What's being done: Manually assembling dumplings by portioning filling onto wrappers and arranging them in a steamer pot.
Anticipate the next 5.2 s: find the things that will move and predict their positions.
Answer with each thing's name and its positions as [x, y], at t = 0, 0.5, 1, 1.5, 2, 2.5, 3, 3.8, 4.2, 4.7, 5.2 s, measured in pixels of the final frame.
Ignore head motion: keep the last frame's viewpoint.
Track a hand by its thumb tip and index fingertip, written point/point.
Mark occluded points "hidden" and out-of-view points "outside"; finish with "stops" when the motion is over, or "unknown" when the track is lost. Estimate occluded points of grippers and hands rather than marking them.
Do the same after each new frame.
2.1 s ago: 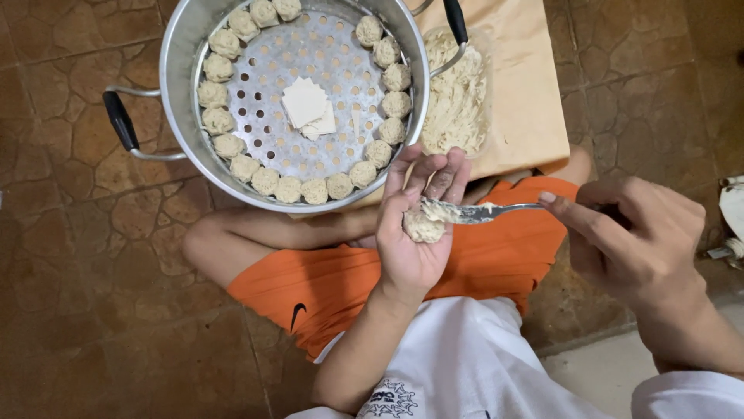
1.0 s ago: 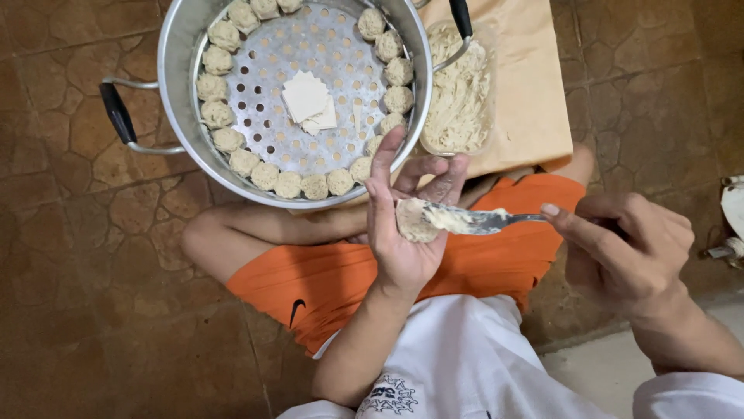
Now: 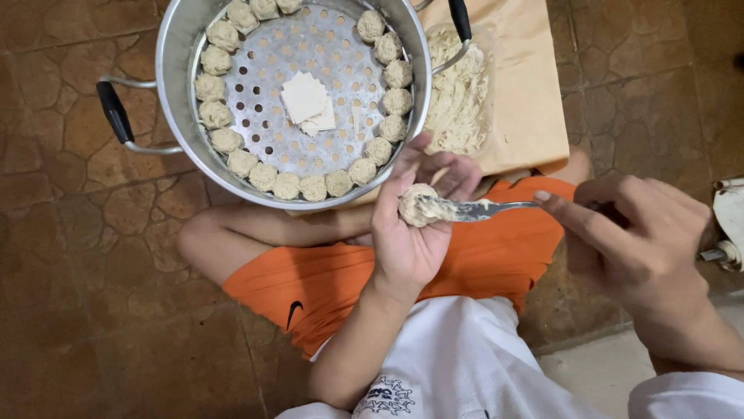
metal fork: [516, 205] [511, 219] [535, 223] [525, 228] [522, 212] [534, 192] [515, 199] [522, 198] [519, 197] [529, 205] [553, 202]
round filled dumpling: [418, 205] [416, 211] [412, 214] [421, 218] [421, 218] [414, 201] [418, 204] [420, 213] [422, 215] [414, 214] [426, 218]
left hand: [409, 172]/[428, 139] [383, 180]/[413, 148] [400, 190]/[405, 158] [387, 186]/[422, 160] [382, 180]/[429, 150] [376, 160]/[419, 130] [390, 161]/[423, 128] [377, 174]/[420, 141] [386, 172]/[422, 142] [386, 169]/[411, 140] [410, 181]/[438, 146]
right hand: [591, 195]/[537, 194] [577, 206]/[528, 209] [602, 204]/[564, 213] [596, 209]/[552, 219] [571, 198]/[548, 205] [589, 186]/[567, 186] [563, 195]/[544, 202] [588, 197]/[559, 202] [595, 193]/[551, 196] [627, 198]/[561, 197] [638, 191]/[586, 189]

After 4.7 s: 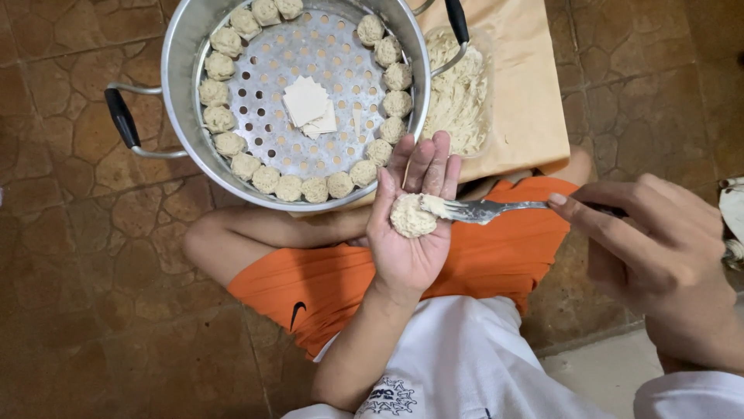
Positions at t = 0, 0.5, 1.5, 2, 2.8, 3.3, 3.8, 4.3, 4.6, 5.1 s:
metal fork: [525, 205] [550, 202] [509, 210] [525, 213] [528, 205] [550, 208] [526, 205] [545, 202] [520, 211] [520, 220]
round filled dumpling: [413, 215] [424, 219] [409, 215] [407, 217] [429, 216] [417, 214] [422, 213] [426, 211] [427, 215] [420, 215]
left hand: [385, 171]/[409, 142] [409, 183]/[435, 148] [398, 181]/[403, 140] [392, 181]/[402, 141] [422, 190]/[443, 151] [408, 187]/[418, 159] [388, 178]/[433, 155] [403, 178]/[433, 157] [384, 190]/[429, 147] [407, 180]/[413, 154]
right hand: [623, 197]/[557, 197] [633, 190]/[581, 189] [575, 208]/[536, 209] [595, 205]/[559, 213] [609, 194]/[558, 200] [629, 199]/[583, 207] [611, 200]/[558, 199] [634, 194]/[573, 197] [609, 202]/[550, 201] [626, 213]/[553, 214]

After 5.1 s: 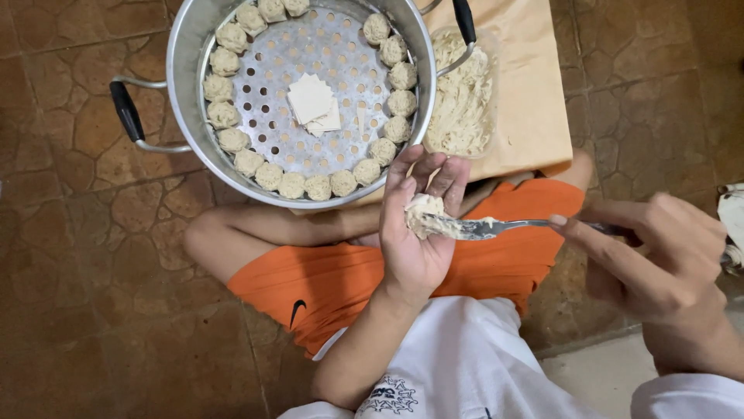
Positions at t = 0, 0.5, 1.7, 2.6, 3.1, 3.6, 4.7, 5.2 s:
metal fork: [525, 222] [525, 210] [519, 235] [518, 228] [510, 226] [529, 204] [521, 223] [507, 224]
left hand: [413, 181]/[419, 154] [406, 174]/[420, 154] [381, 179]/[410, 159] [375, 177]/[415, 156] [415, 179]/[430, 147] [381, 176]/[441, 146] [391, 182]/[429, 171] [395, 182]/[427, 166]
right hand: [632, 217]/[558, 216] [622, 203]/[555, 204] [607, 235]/[551, 231] [610, 231]/[550, 220] [604, 233]/[541, 221] [623, 207]/[562, 200] [616, 226]/[546, 218] [571, 218]/[531, 220]

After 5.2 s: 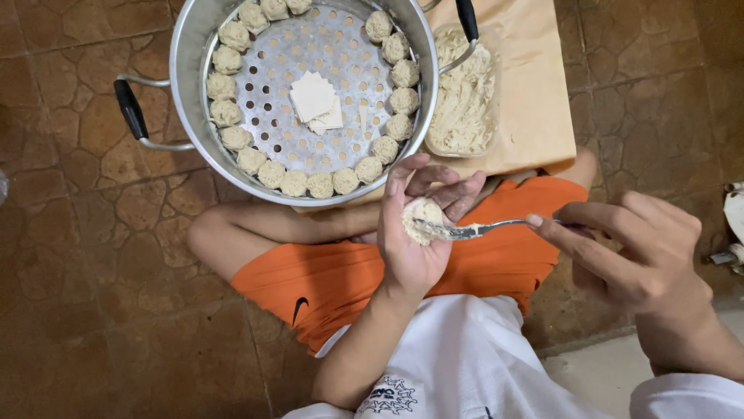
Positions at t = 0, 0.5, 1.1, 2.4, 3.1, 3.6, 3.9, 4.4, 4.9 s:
metal fork: [509, 222] [548, 225] [545, 219] [545, 217] [541, 207] [512, 230] [528, 232] [505, 233] [524, 242]
left hand: [396, 181]/[429, 165] [408, 188]/[432, 170] [408, 177]/[436, 161] [407, 174]/[432, 155] [408, 176]/[435, 161] [389, 176]/[431, 159] [390, 177]/[425, 158] [404, 172]/[432, 146] [396, 182]/[402, 155]
right hand: [574, 216]/[533, 219] [634, 209]/[575, 214] [634, 207]/[570, 214] [632, 203]/[570, 211] [642, 203]/[569, 196] [615, 234]/[535, 226] [616, 230]/[560, 221] [591, 234]/[531, 233] [615, 248]/[548, 239]

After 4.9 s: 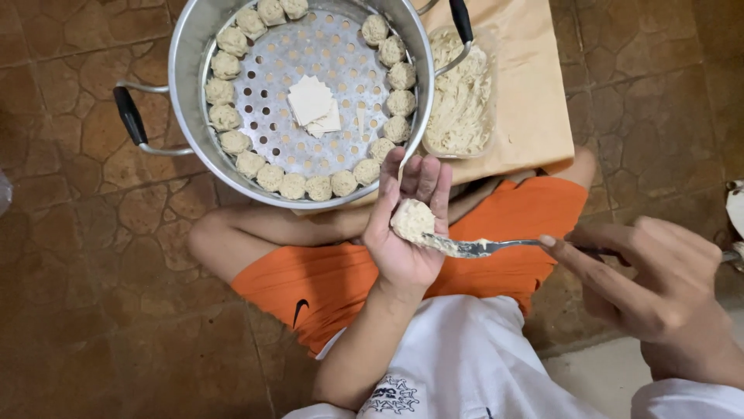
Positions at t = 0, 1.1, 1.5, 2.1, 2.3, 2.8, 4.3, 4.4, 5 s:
metal fork: [521, 242] [518, 226] [533, 227] [509, 229] [530, 229] [503, 245] [557, 149] [537, 128] [494, 109]
round filled dumpling: [413, 221] [408, 216] [411, 213] [418, 219] [422, 220] [420, 229] [391, 197] [392, 197] [384, 179]
left hand: [393, 183]/[398, 156] [382, 190]/[417, 130] [400, 176]/[411, 144] [395, 177]/[419, 159] [399, 180]/[425, 160] [367, 186]/[427, 144] [380, 165]/[403, 138] [376, 159]/[401, 138] [352, 134]/[400, 100]
right hand: [611, 247]/[544, 239] [618, 233]/[553, 227] [646, 226]/[564, 222] [594, 243]/[538, 227] [624, 229]/[554, 228] [542, 234]/[538, 249] [623, 153]/[588, 149] [597, 143]/[559, 128] [516, 114]/[515, 86]

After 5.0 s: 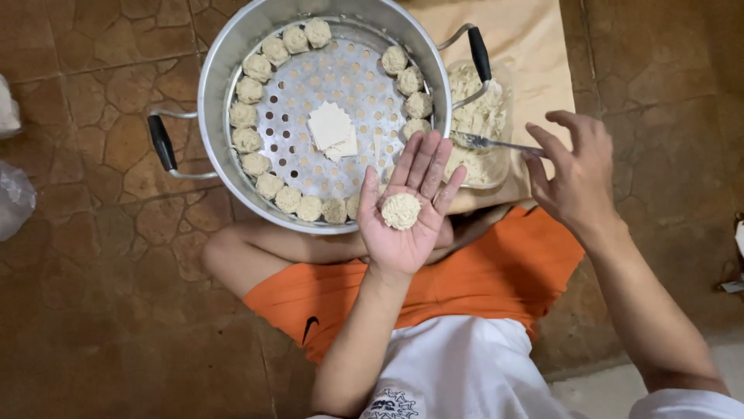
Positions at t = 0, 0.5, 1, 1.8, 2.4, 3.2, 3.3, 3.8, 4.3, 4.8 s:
metal fork: [509, 145] [525, 157] stops
round filled dumpling: [400, 211] [380, 183] [349, 63] [341, 34] stops
square dumpling wrapper: [330, 126] [330, 126] [330, 126] [330, 126] [330, 126] [330, 130] [330, 130] [345, 115] [376, 164] [420, 191]
left hand: [371, 167]/[419, 137] [354, 148]/[396, 110] [337, 153]/[356, 135] [343, 149]/[362, 138] [344, 151]/[359, 138] [337, 157]/[350, 154] [337, 156]/[351, 153] [336, 163]/[351, 152] [343, 151]/[375, 108] [412, 171]/[413, 125]
right hand: [531, 151]/[531, 126] [381, 211]/[362, 166] [346, 85]/[342, 38] [348, 54]/[344, 23] [364, 57]/[357, 32] [343, 146]/[338, 125] [344, 142]/[340, 127] [344, 99]/[353, 104] [394, 185]/[400, 178] [447, 207]/[444, 199]

